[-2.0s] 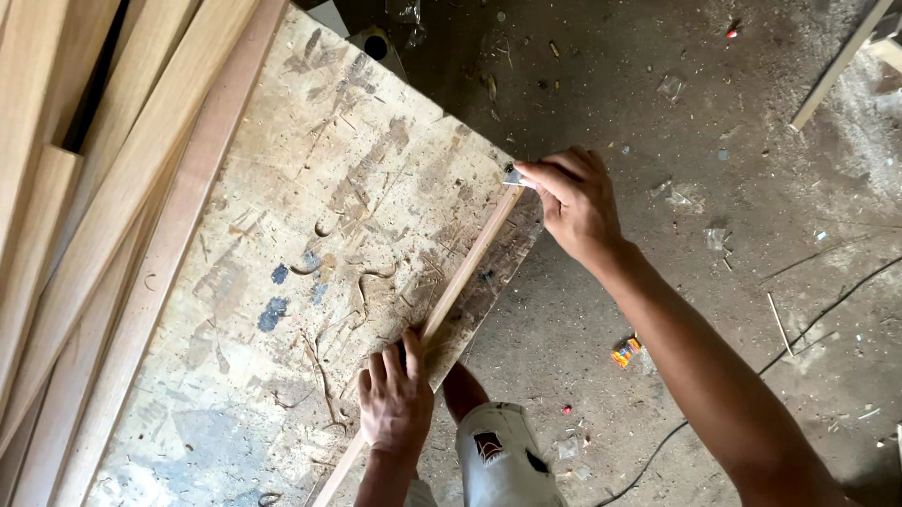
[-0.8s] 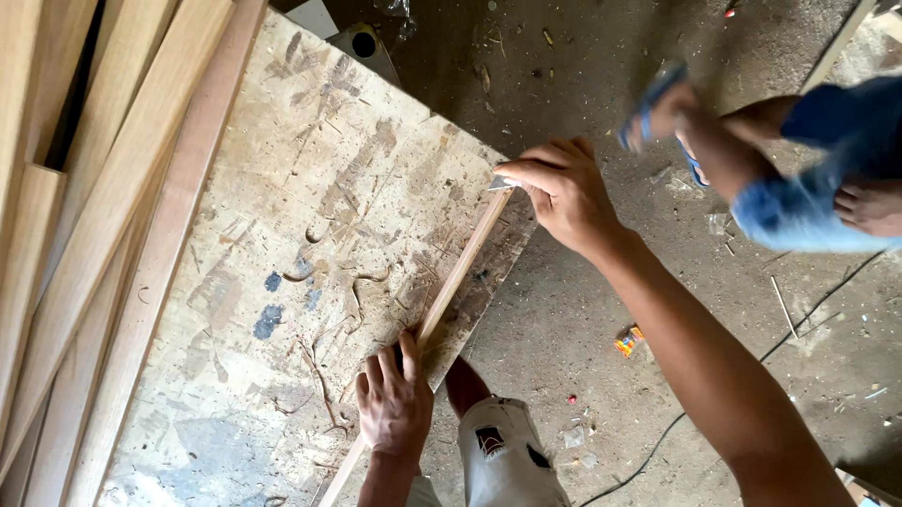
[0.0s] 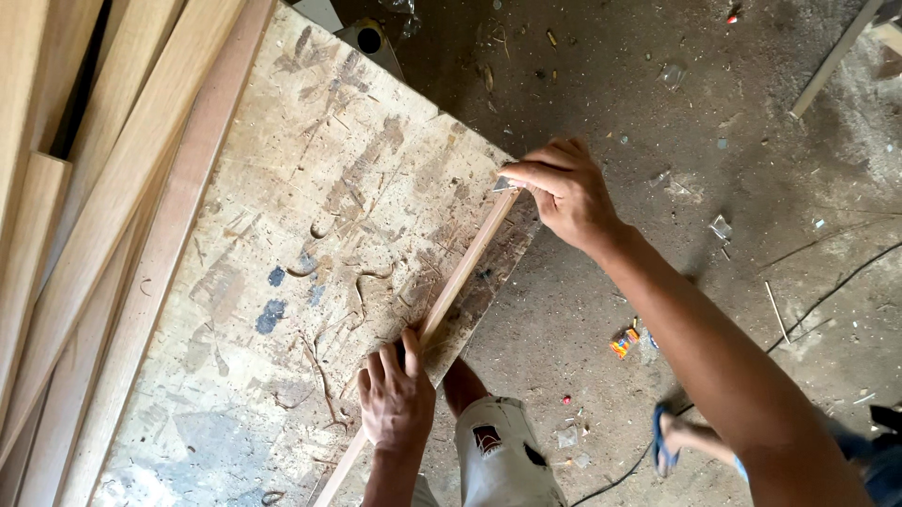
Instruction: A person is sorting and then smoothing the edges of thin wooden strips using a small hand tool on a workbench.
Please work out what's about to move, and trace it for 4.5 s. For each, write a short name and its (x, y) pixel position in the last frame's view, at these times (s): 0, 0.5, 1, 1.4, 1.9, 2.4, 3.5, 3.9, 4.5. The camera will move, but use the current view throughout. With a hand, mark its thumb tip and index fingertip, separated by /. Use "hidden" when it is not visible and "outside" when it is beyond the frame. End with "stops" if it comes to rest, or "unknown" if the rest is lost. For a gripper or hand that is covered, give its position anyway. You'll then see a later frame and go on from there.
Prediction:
small metal blade: (503, 184) (522, 167) (508, 183) (511, 187) (506, 189) (508, 183) (552, 147) (519, 182) (511, 191)
right hand: (523, 176)/(506, 169) (535, 166)/(526, 158) (528, 172)/(510, 169) (529, 179)/(513, 173) (526, 177)/(511, 172) (530, 176)/(514, 171) (557, 161)/(552, 157) (539, 185)/(531, 170) (531, 195)/(524, 177)

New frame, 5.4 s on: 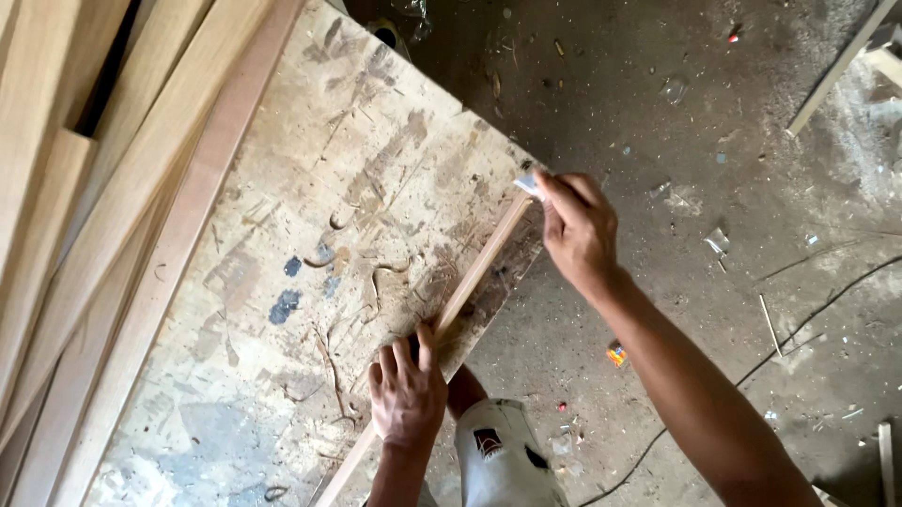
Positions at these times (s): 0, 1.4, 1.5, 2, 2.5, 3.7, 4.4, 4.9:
right hand: (548, 186)/(543, 167) (557, 163)/(537, 162) (551, 168)/(532, 168) (543, 171)/(529, 171) (551, 170)/(541, 161) (545, 204)/(533, 186) (556, 198)/(552, 172) (546, 197)/(533, 170)

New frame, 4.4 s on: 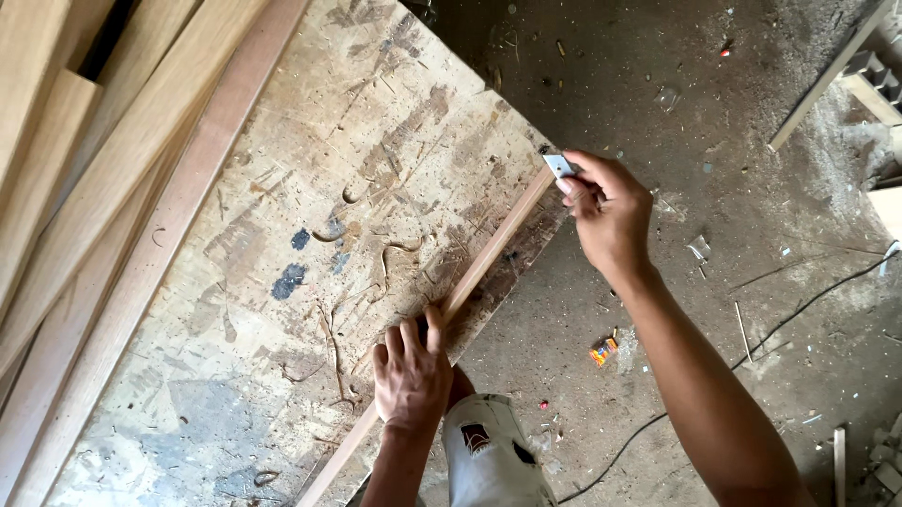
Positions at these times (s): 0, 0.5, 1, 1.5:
right hand: (572, 180)/(571, 153) (562, 179)/(552, 149) stops

